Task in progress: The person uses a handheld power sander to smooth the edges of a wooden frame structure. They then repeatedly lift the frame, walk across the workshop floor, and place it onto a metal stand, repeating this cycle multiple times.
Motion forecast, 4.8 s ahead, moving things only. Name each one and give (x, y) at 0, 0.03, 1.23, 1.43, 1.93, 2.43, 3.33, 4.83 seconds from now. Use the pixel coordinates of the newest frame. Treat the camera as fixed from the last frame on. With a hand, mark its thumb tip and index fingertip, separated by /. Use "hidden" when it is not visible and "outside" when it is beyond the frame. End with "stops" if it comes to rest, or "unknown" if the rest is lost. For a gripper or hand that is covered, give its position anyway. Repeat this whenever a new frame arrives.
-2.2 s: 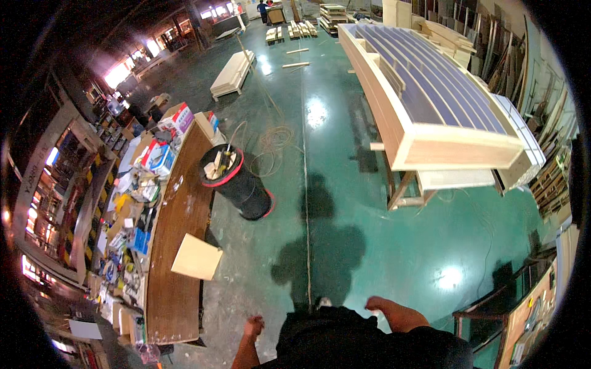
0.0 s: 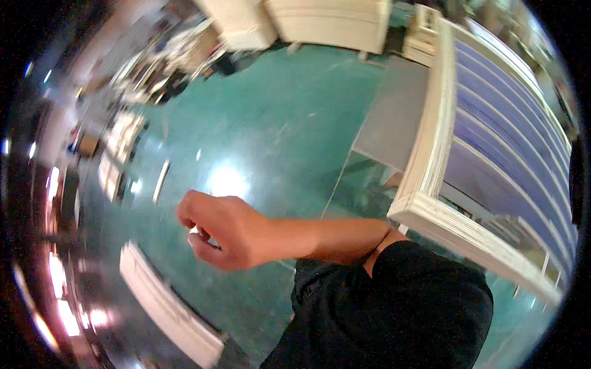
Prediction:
slatted wooden frame with purple-sided ribs: (513, 161) (513, 161) (515, 196) (513, 189) (515, 199) (518, 199) (515, 272) (510, 335)
left hand: (296, 297)/(297, 300) (292, 291)/(293, 294) (453, 50)/(475, 48) (457, 51)/(474, 58) (457, 54)/(470, 57) (461, 52)/(474, 55) (473, 108)/(489, 112) (532, 248)/(537, 255)
right hand: (203, 234)/(198, 219) (202, 205)/(199, 191) (433, 184)/(457, 192) (429, 187)/(454, 193) (431, 177)/(449, 189) (434, 180)/(455, 194) (387, 308)/(403, 321) outside

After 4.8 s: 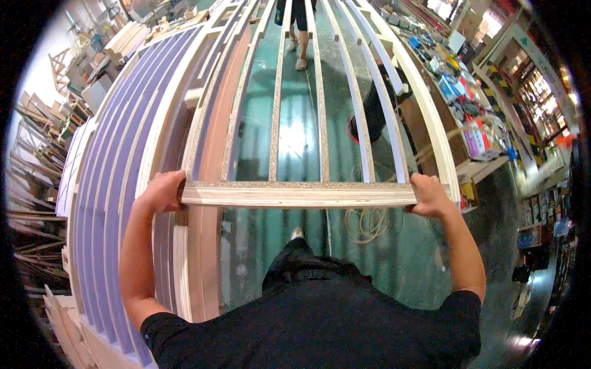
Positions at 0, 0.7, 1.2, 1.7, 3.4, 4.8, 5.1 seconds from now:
slatted wooden frame with purple-sided ribs: (298, 78) (306, 24) (304, 7) outside outside outside outside
left hand: (177, 203)/(180, 184) (226, 82)/(225, 70) (253, 34)/(253, 30) (266, 17)/(265, 14) (254, 2)/(255, 2) (209, 10)/(211, 10) (201, 14)/(203, 13)
right hand: (409, 207)/(417, 187) (386, 93)/(387, 80) (373, 48)/(374, 43) (361, 27)/(362, 22) (310, 2)/outside (256, 1)/outside (246, 4)/(246, 3)

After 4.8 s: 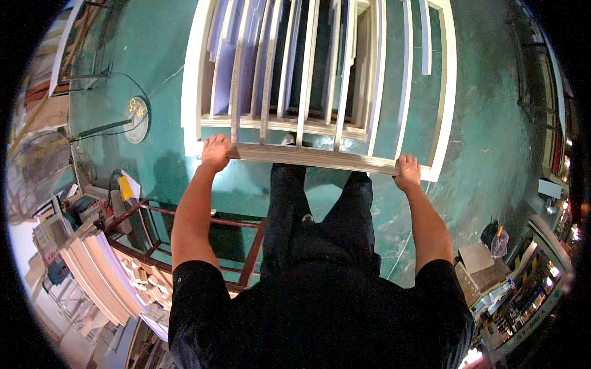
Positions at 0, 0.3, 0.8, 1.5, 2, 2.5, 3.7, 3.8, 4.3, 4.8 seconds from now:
slatted wooden frame with purple-sided ribs: (314, 60) (277, 66) (269, 75) (270, 81) (279, 83) (274, 83) (319, 8) (319, 8) hidden hidden
left hand: (224, 156)/(228, 144) (197, 149)/(201, 138) (198, 136)/(201, 125) (201, 135)/(204, 123) (198, 134)/(198, 127) (200, 133)/(201, 128) (318, 196)/(311, 191) (313, 208)/(302, 203) (402, 176)/(401, 173) (447, 284)/(446, 287)
right hand: (396, 174)/(400, 162) (364, 166)/(365, 151) (352, 151)/(353, 136) (348, 148)/(350, 135) (352, 150)/(353, 138) (354, 153)/(355, 140) (374, 240)/(378, 236) (385, 258)/(387, 255) (356, 294)/(351, 293) (343, 284)/(340, 282)

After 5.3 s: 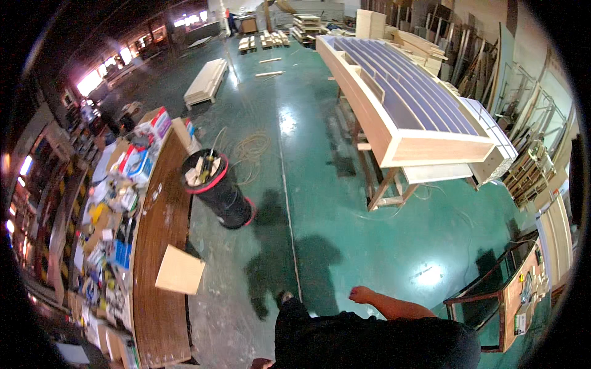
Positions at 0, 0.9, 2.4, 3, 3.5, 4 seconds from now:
slatted wooden frame with purple-sided ribs: (402, 85) (402, 85) (402, 85) (348, 44) (356, 46) (359, 47)
left hand: (269, 354)/(266, 355) (248, 194)/(248, 196) (280, 65)/(280, 66) (346, 51)/(348, 52) (378, 51)/(382, 52) (378, 54)/(382, 54)
right hand: (349, 302)/(349, 299) (306, 137)/(308, 142) (314, 44)/(320, 42) (311, 45)/(319, 46) (317, 47)/(320, 46) (319, 49)/(320, 49)

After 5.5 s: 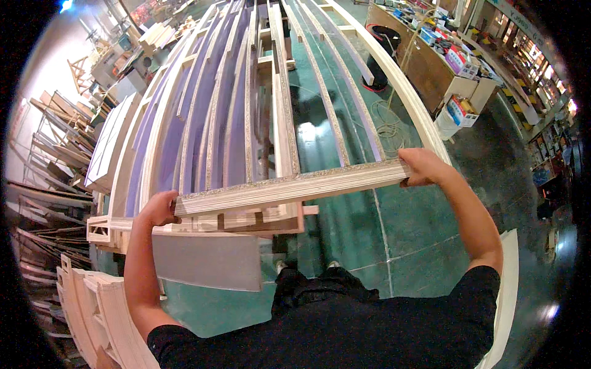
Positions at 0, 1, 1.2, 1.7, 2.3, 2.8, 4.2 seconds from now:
slatted wooden frame with purple-sided ribs: (272, 88) (340, 29) (337, 23) (319, 6) outside outside outside
left hand: (179, 222)/(173, 206) (246, 121)/(242, 108) (248, 107)/(246, 95) (257, 62)/(256, 55) (270, 29)/(268, 27) (279, 12)/(277, 10) (273, 8)/(273, 7)
right hand: (405, 186)/(406, 163) (421, 103)/(421, 88) (416, 96)/(416, 83) (393, 61)/(394, 52) (372, 31)/(372, 27) (362, 15)/(361, 11) (329, 4)/(329, 1)

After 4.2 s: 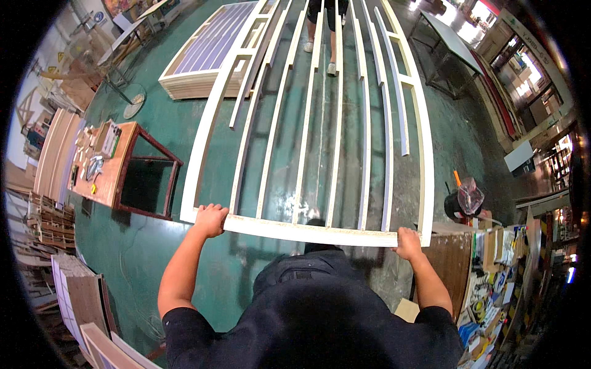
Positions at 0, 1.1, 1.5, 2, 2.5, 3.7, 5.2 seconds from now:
slatted wooden frame with purple-sided ribs: (316, 115) (272, 26) (252, 20) (221, 20) (203, 28) (202, 38) (228, 17)
left hand: (221, 227)/(222, 217) (208, 89)/(214, 84) (196, 78)/(201, 73) (175, 73)/(181, 69) (164, 76)/(167, 73) (167, 81)/(171, 77) (183, 89)/(185, 88)
right hand: (393, 249)/(400, 235) (331, 108)/(336, 97) (304, 89)/(308, 79) (265, 73)/(268, 65) (239, 73)/(244, 65) (239, 74)/(241, 67) (206, 90)/(213, 88)

